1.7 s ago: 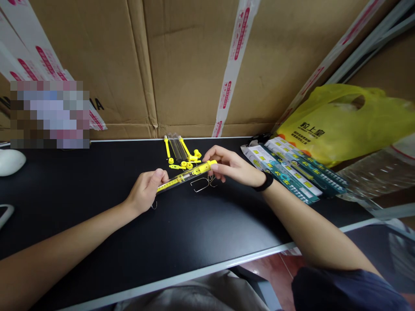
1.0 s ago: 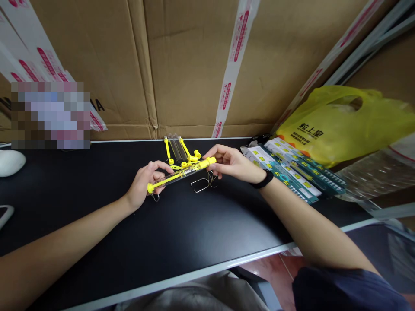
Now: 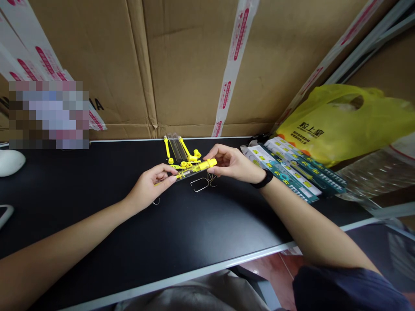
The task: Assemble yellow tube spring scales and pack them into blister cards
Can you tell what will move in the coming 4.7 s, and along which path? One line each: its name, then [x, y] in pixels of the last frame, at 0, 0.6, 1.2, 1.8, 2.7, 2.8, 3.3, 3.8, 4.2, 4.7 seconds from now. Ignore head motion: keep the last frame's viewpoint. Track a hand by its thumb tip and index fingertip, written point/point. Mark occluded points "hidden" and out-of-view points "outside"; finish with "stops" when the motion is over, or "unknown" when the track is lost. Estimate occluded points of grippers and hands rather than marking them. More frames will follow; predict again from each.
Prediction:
left hand: [177, 178]/[176, 176] [171, 171]/[173, 174] [149, 160]/[166, 173] [155, 160]/[166, 175] stops
right hand: [208, 173]/[209, 162] [209, 168]/[208, 156] [209, 165]/[212, 161] [210, 157]/[213, 166] [209, 160]/[211, 166] [208, 162]/[213, 167] [209, 160]/[215, 173] [208, 159]/[214, 173] [207, 163]/[213, 172] [208, 161]/[212, 169]

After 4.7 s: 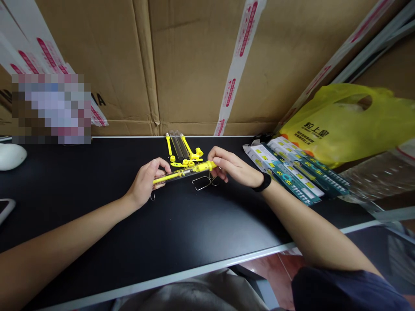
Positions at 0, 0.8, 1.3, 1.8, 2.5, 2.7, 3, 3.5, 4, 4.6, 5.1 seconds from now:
yellow tube spring scale with hook: [182, 174] [181, 173] [181, 173] [188, 175] [195, 172] [200, 171] [198, 173] stops
small yellow cap nut: [215, 164] [213, 165] [214, 164] [219, 162] [220, 151] [218, 150] [217, 150] [217, 150] [221, 152] stops
left hand: [159, 158]/[168, 174] [150, 154]/[165, 173] [152, 154]/[165, 173] [182, 181]/[180, 177] [191, 183]/[194, 162] [206, 175]/[207, 148] [209, 173]/[213, 149] [207, 173]/[211, 147] [210, 176]/[217, 152] [207, 179]/[215, 154] [208, 178]/[216, 155]
right hand: [210, 159]/[214, 168] [212, 163]/[216, 170] [211, 167]/[214, 167] [206, 174]/[212, 160] [215, 160]/[212, 149] [215, 157]/[210, 150] [218, 153]/[210, 153] [220, 154]/[213, 151] [220, 158]/[221, 155] [219, 162]/[222, 158] [224, 156]/[217, 153]

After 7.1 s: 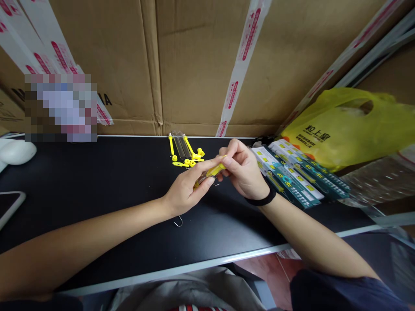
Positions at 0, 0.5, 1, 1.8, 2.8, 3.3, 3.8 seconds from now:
yellow tube spring scale with hook: [202, 179] [201, 179] [199, 177] [200, 177] [191, 186] [176, 171] [173, 188]
small yellow cap nut: [224, 163] [225, 160] [223, 158] [223, 156] [219, 158] [211, 163] [210, 164]
left hand: [212, 182]/[224, 159] [209, 183]/[220, 160] [208, 181]/[218, 158] [210, 180]/[219, 157] [210, 167]/[208, 171] [190, 151]/[188, 155] [190, 177]/[188, 174]
right hand: [225, 157]/[229, 159] [223, 162]/[224, 160] [223, 164]/[214, 156] [223, 157]/[226, 157] [216, 169]/[214, 161] [213, 166]/[211, 162] [204, 183]/[205, 185]

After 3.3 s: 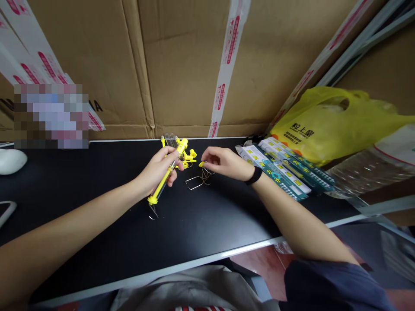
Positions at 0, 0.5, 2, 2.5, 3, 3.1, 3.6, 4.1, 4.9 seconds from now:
yellow tube spring scale with hook: [168, 173] [165, 190] [164, 204] [164, 204] [164, 205] [164, 206] [165, 209] [164, 206] [166, 204]
metal wire loop handle: [195, 183] [191, 183] [191, 182] [191, 183] hidden hidden hidden [191, 174] [193, 173]
left hand: [181, 153]/[179, 157] [181, 178]/[180, 176] [186, 183]/[178, 185] [187, 183]/[181, 186] [188, 183]/[181, 188] [189, 183]/[180, 187] [191, 184]/[182, 190] [182, 176]/[177, 183] [186, 182]/[178, 183]
right hand: [204, 167]/[202, 162] [197, 184]/[198, 185] [191, 177]/[192, 179] [191, 181]/[191, 182] [189, 182]/[191, 186] [189, 182]/[191, 186] [191, 184]/[188, 189] [184, 180]/[191, 179] [184, 181]/[191, 185]

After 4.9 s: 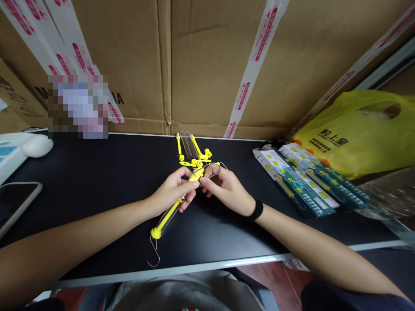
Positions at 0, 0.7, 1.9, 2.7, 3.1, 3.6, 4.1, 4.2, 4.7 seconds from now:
metal wire loop handle: [211, 172] [219, 169] [218, 175] [218, 172] [206, 180] [206, 177] [207, 179] [207, 179] [207, 172]
right hand: [200, 179]/[207, 184] [219, 170]/[214, 172] [202, 185]/[197, 180] [206, 171]/[215, 174] [209, 177]/[204, 177] [211, 174]/[204, 173] [210, 176]/[203, 175] [210, 176]/[203, 175] [203, 182]/[202, 174]

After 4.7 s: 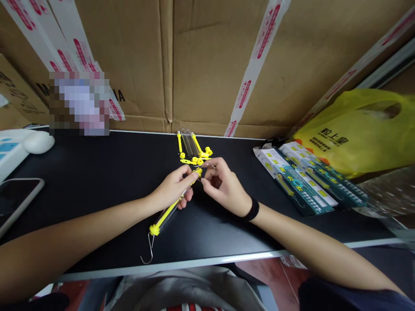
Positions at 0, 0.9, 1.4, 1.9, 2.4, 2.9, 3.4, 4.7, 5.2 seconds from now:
yellow tube spring scale with hook: [178, 201] [179, 198] [179, 194] [179, 189] [181, 187] [202, 172] [218, 166] [218, 179] [212, 163]
metal wire loop handle: [207, 169] [208, 168] [208, 166] [212, 170] hidden hidden hidden [233, 143] [243, 136]
left hand: [201, 173]/[193, 181] [200, 168]/[193, 180] [196, 167]/[196, 177] [196, 183]/[195, 175] [196, 187]/[198, 173] [198, 173]/[201, 173] [211, 198]/[213, 197] [213, 207]/[204, 205] [198, 189]/[189, 186]
right hand: [203, 179]/[203, 171] [197, 174]/[205, 178] [203, 171]/[208, 176] [200, 178]/[199, 172] [202, 186]/[198, 177] [217, 158]/[211, 157] [231, 142]/[218, 144] [237, 143]/[234, 131] [238, 143]/[231, 141]

